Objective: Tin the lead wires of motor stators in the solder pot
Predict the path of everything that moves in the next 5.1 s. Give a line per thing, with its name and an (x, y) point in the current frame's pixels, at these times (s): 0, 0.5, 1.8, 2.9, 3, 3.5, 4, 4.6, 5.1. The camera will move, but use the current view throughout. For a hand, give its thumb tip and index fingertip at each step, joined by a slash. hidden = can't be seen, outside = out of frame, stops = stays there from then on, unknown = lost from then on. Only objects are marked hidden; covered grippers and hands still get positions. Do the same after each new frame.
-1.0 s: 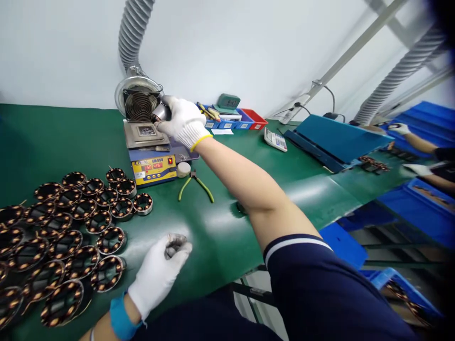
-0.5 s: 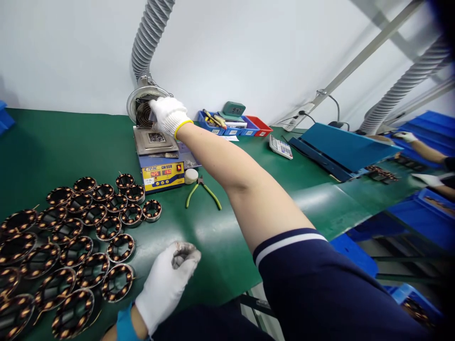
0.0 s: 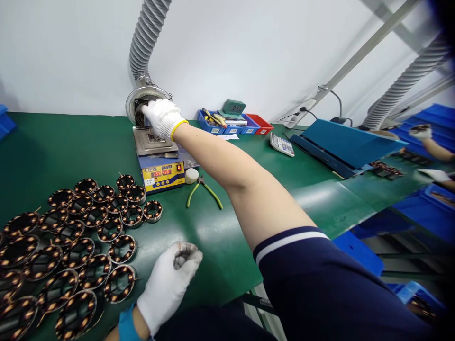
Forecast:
copper-wound motor stator: (147, 115) (152, 102) (181, 137) (179, 117) (179, 121) (165, 127) (165, 134) (165, 129) (163, 131)
left hand: (202, 249)/(198, 253) (198, 244)/(190, 242) (190, 245)/(172, 219) (182, 241)/(167, 219) (181, 241)/(167, 219) (182, 242)/(168, 220) (182, 244)/(169, 220) (178, 241)/(166, 219) (179, 241)/(166, 219)
right hand: (156, 124)/(145, 113) (155, 115)/(153, 96) (180, 148)/(176, 125) (178, 124)/(179, 106) (176, 121)/(180, 113) (165, 136)/(168, 119) (165, 142)/(166, 124) (166, 137)/(168, 118) (163, 140)/(165, 121)

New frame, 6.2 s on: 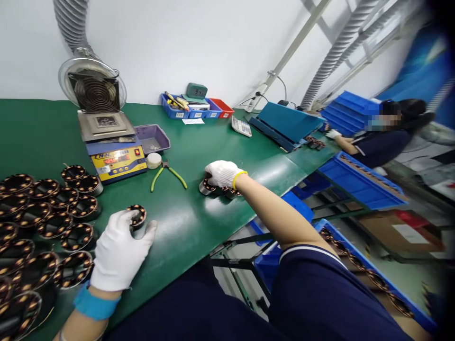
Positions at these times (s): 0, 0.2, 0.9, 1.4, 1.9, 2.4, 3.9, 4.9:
copper-wound motor stator: (136, 217) (142, 222) (146, 230) (141, 221) (155, 197) (152, 198) (111, 107) (122, 146)
left hand: (149, 221)/(135, 213) (152, 223)/(129, 201) (161, 229)/(148, 216) (149, 224)/(130, 203) (123, 222)/(128, 225) (138, 225)/(128, 242) (155, 233)/(151, 219) (149, 224)/(130, 205)
right hand: (212, 181)/(210, 178) (189, 199)/(185, 189) (150, 225)/(143, 216) (145, 231)/(142, 199) (157, 206)/(159, 180) (148, 211)/(155, 181) (115, 120)/(108, 94) (116, 157)/(124, 130)

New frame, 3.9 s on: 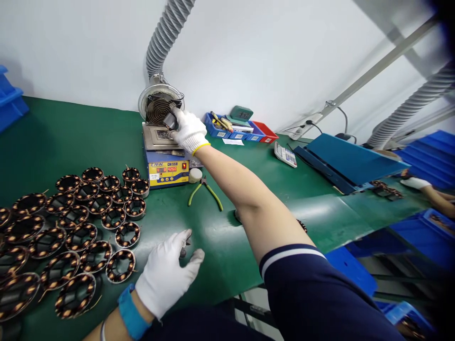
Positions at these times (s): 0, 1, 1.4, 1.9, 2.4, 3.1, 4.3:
copper-wound motor stator: (171, 120) (178, 158) (173, 115) (185, 126) (165, 234) (178, 116) (174, 124)
copper-wound motor stator: (128, 235) (128, 235) (128, 235) (128, 235) (128, 235) (130, 234) (169, 230)
left hand: (197, 251)/(191, 233) (191, 239)/(174, 214) (189, 238)/(175, 213) (186, 234)/(169, 209) (180, 235)/(165, 214) (179, 239)/(169, 216) (179, 242)/(175, 228)
right hand: (173, 132)/(173, 110) (174, 167)/(184, 144) (172, 128)/(175, 103) (180, 133)/(195, 113) (180, 229)/(163, 228) (172, 121)/(179, 113) (169, 127)/(175, 119)

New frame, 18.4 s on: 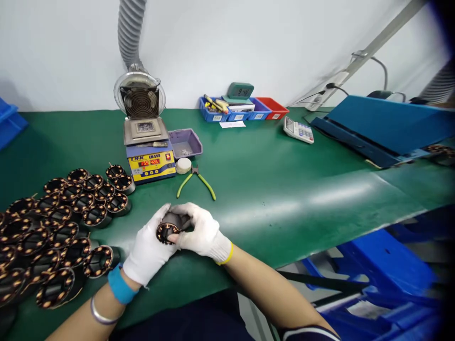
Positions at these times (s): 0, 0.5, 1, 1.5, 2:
copper-wound motor stator: (170, 229) (183, 209) (184, 208) (161, 101) (145, 103)
left hand: (176, 235)/(168, 207) (156, 229)/(154, 237) unknown
right hand: (168, 239)/(170, 212) (179, 219)/(185, 196) (180, 216)/(186, 194) (157, 111)/(164, 97) (142, 111)/(147, 102)

